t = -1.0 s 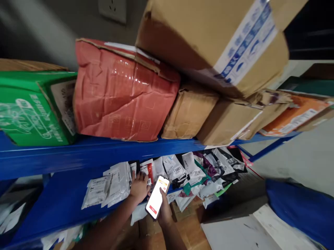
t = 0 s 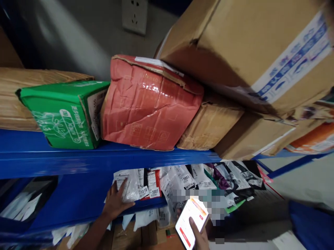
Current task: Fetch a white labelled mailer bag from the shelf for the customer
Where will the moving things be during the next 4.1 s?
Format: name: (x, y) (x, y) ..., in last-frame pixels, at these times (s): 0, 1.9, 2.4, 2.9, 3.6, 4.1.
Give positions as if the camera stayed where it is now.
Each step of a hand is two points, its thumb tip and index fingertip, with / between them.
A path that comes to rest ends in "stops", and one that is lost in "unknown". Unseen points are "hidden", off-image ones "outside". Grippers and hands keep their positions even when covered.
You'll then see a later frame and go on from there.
white labelled mailer bag: (127, 185) outside hidden hidden hidden hidden
smartphone with lit screen: (192, 222) outside hidden hidden hidden hidden
left hand: (131, 201)/(123, 181) outside unknown
right hand: (190, 216)/(193, 210) outside unknown

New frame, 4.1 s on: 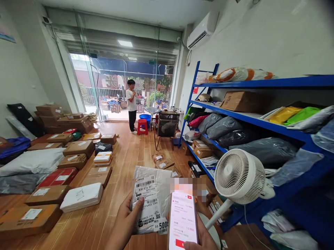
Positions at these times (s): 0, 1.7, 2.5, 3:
white labelled mailer bag: (152, 200) (162, 189) (168, 186) (166, 184)
left hand: (143, 197)/(144, 192) (161, 186)/(155, 184) (167, 183)/(161, 182) (167, 181)/(160, 180)

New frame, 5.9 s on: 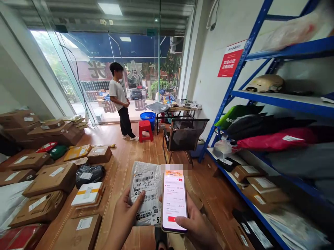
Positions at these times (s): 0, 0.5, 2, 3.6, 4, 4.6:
white labelled mailer bag: (146, 194) (151, 129) (158, 97) (161, 102) stops
smartphone with lit screen: (174, 201) (164, 136) (163, 98) hidden hidden (167, 100)
left hand: (146, 190)/(144, 187) (151, 132)/(149, 136) (157, 99)/(157, 102) (159, 106)/(159, 106) stops
right hand: (177, 219)/(171, 186) (164, 136)/(163, 134) (162, 97)/(164, 98) unknown

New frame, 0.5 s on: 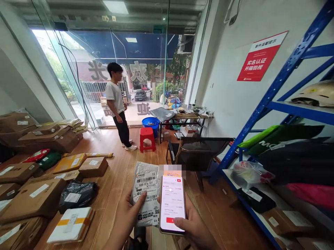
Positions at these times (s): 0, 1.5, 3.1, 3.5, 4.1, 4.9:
white labelled mailer bag: (147, 194) (162, 105) (165, 109) (165, 109) (165, 108) (167, 102)
smartphone with lit screen: (173, 203) (169, 106) hidden hidden (173, 107) (172, 107)
left hand: (147, 191)/(144, 187) (161, 107)/(161, 110) (163, 113)/(163, 113) (163, 112)/(163, 112) (164, 111)/(163, 112) (166, 105)/(166, 108)
right hand: (174, 220)/(171, 187) (167, 106)/(170, 106) unknown

